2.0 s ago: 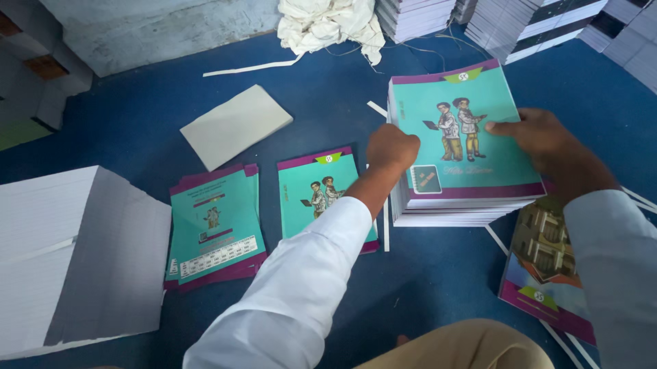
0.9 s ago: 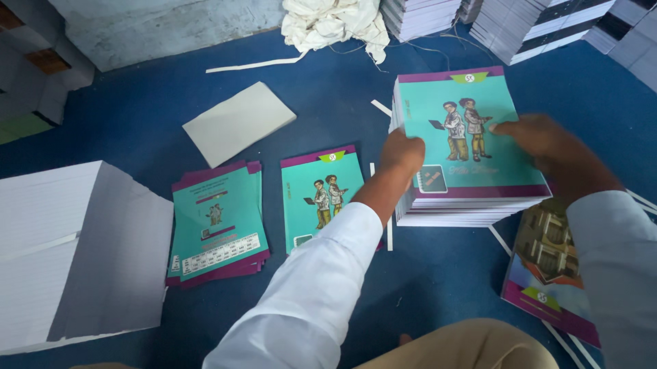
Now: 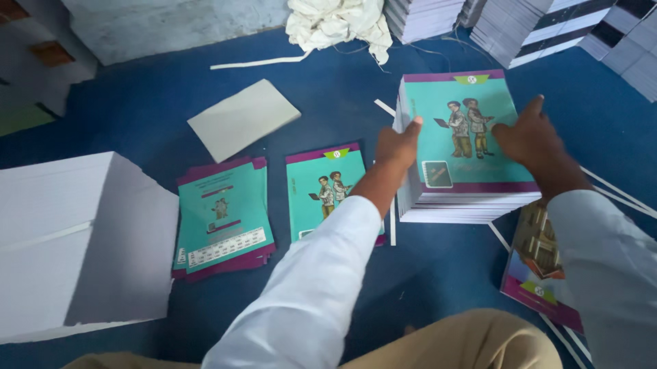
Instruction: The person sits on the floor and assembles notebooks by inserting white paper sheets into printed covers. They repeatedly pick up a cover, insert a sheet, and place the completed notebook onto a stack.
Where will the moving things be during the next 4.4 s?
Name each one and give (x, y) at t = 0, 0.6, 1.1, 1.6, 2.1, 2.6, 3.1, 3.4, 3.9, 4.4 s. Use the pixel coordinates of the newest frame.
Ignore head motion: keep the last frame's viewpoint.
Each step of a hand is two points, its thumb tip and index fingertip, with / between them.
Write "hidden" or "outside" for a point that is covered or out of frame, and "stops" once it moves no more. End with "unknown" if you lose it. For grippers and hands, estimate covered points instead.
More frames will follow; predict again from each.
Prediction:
white paper strip: (45, 238) (45, 238) (45, 238) (45, 238) (45, 238) (45, 238) (45, 238) (45, 238) (62, 225) (149, 200)
teal back cover with table: (222, 215) (222, 215) (222, 215) (222, 215) (225, 213) (226, 213) (207, 222) stops
left hand: (420, 120)/(398, 134) (346, 126)/(344, 136) (279, 168)/(283, 163) (252, 224)/(250, 217) (285, 257)/(281, 232) (278, 256)/(268, 249) (205, 221)/(202, 216) (126, 220)/(87, 211) (105, 229)/(109, 237) (184, 219)/(183, 210)
right hand: (489, 126)/(548, 92) (450, 99)/(495, 64) (357, 149)/(381, 111) (330, 220)/(337, 189) (338, 256)/(343, 231) stops

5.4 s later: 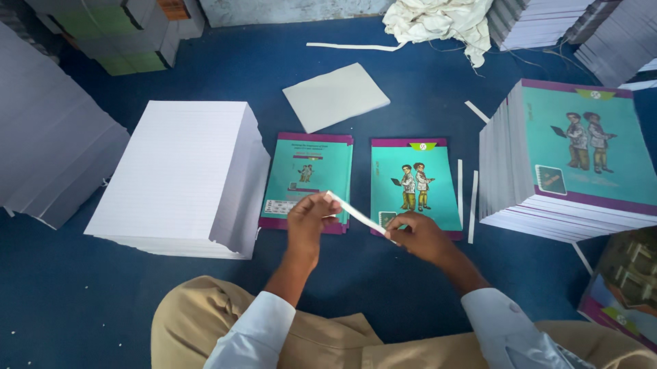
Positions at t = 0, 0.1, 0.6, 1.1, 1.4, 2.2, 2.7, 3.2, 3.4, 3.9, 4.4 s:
white paper strip: (362, 218) (381, 198) (460, 195) (470, 204) stops
left hand: (326, 196)/(331, 195) (330, 200)/(331, 191) (328, 200)/(334, 199) (333, 202)/(337, 201) (341, 208)/(346, 204) (245, 181)/(239, 162) (212, 249)/(218, 191) (206, 241)/(218, 193) (207, 240)/(216, 194) (214, 243)/(214, 197) (218, 147)/(217, 136)
right hand: (388, 235)/(387, 234) (397, 228)/(396, 229) (464, 214)/(469, 219) (473, 227)/(485, 229) (456, 217)/(468, 224) (427, 213)/(435, 215) (424, 217)/(431, 219) (423, 217)/(430, 219) (423, 217)/(431, 217) (422, 218)/(430, 219) (422, 219)/(429, 223)

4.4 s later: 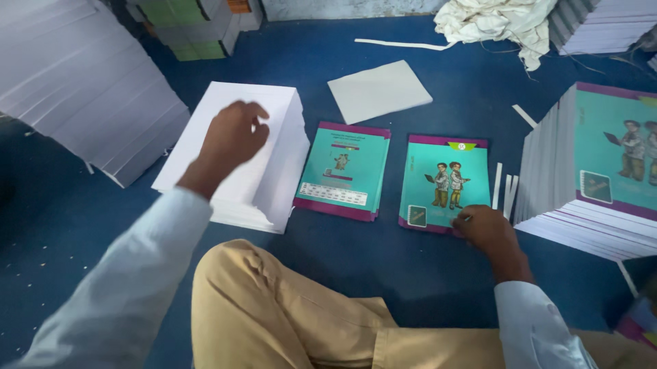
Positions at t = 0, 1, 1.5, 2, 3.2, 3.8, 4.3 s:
left hand: (266, 127)/(266, 118) (280, 100)/(293, 87) (273, 93)/(286, 75) (274, 148)/(274, 128) (243, 214)/(255, 174) stops
right hand: (453, 219)/(460, 224) (452, 227)/(460, 228) (452, 226)/(459, 227) (452, 222)/(458, 224) (271, 193)/(277, 204) stops

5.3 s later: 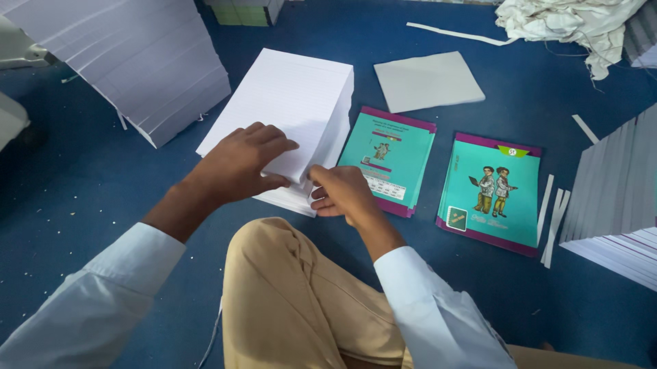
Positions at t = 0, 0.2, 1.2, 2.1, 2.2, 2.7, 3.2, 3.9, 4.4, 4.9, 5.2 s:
bunch of white lined sheets: (281, 111) (283, 110) (283, 104) (278, 107) (278, 106) (279, 110) (289, 116) (426, 113) (433, 165) (420, 179) (414, 174)
left hand: (284, 187)/(294, 147) (281, 182)/(290, 158) (287, 170)/(290, 149) (230, 140)/(261, 155) (225, 130)/(251, 146) (259, 142)/(271, 145) (275, 155)/(282, 148) (372, 153)/(380, 148) (392, 165)/(391, 166) (393, 191)/(382, 175) (389, 188)/(379, 172)
right hand: (312, 173)/(313, 185) (312, 171)/(313, 185) (314, 120)/(307, 137) (307, 133)/(305, 139) (309, 132)/(306, 137) (313, 135)/(311, 141) (328, 124)/(326, 130) (454, 151)/(453, 134) (462, 193)/(460, 182) (442, 202)/(446, 195) (456, 198)/(461, 197)

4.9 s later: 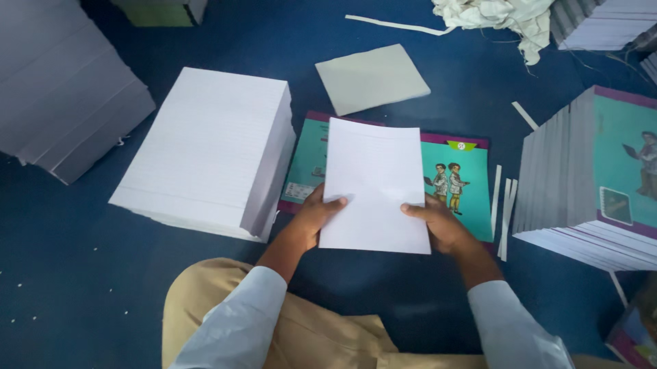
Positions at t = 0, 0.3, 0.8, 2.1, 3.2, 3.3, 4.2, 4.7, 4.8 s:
bunch of white lined sheets: (375, 186) (367, 181) (358, 185) (335, 197) (330, 199) stops
teal front cover with two students: (450, 189) (450, 189) (450, 189) (377, 191) (371, 201) stops
left hand: (349, 200)/(337, 182) (344, 198)/(334, 179) (337, 199)/(324, 181) (349, 203)/(347, 190) (329, 188)/(345, 194) stops
right hand: (400, 207)/(403, 196) (412, 200)/(418, 196) (429, 241)/(430, 224) (376, 231)/(377, 224) (360, 239)/(368, 213) (358, 240)/(366, 214) stops

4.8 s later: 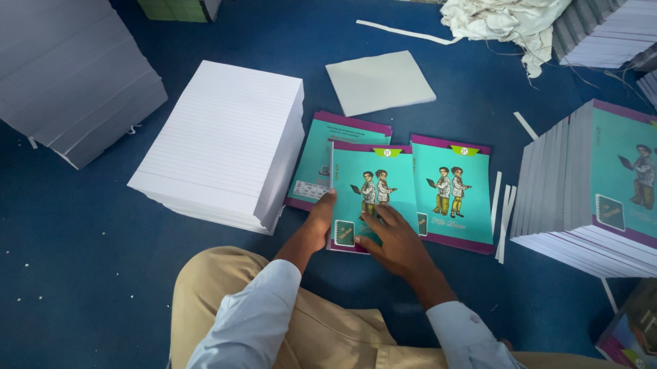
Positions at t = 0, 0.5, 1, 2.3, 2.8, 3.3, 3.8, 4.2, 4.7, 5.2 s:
bunch of white lined sheets: (333, 193) (332, 192) (335, 188) (389, 180) (399, 168) (402, 164) (411, 158) (397, 168) (386, 178) (370, 200)
teal front cover with two students: (375, 196) (375, 195) (379, 190) (438, 196) (449, 188) (452, 185) (462, 182) (447, 188) (436, 196) (419, 209)
teal back cover with table: (324, 163) (324, 163) (324, 163) (324, 163) (350, 170) (367, 163) (381, 145) (382, 187) (379, 202) (370, 205)
left hand: (333, 187)/(346, 194) (355, 203)/(351, 190) (356, 200)/(352, 183) (371, 214)/(371, 197) (359, 227)/(358, 220) (359, 196)/(363, 189) (332, 184)/(326, 177) (344, 208)/(336, 196) (349, 205)/(339, 188) (359, 199)/(359, 194)
right hand: (356, 239)/(366, 214) (358, 240)/(365, 215) (409, 202)/(433, 185) (456, 213)/(446, 203) (464, 205)/(456, 199) (468, 204)/(458, 198) (474, 202)/(464, 193) (465, 206)/(455, 201) (453, 211)/(445, 205) (437, 220)/(437, 217)

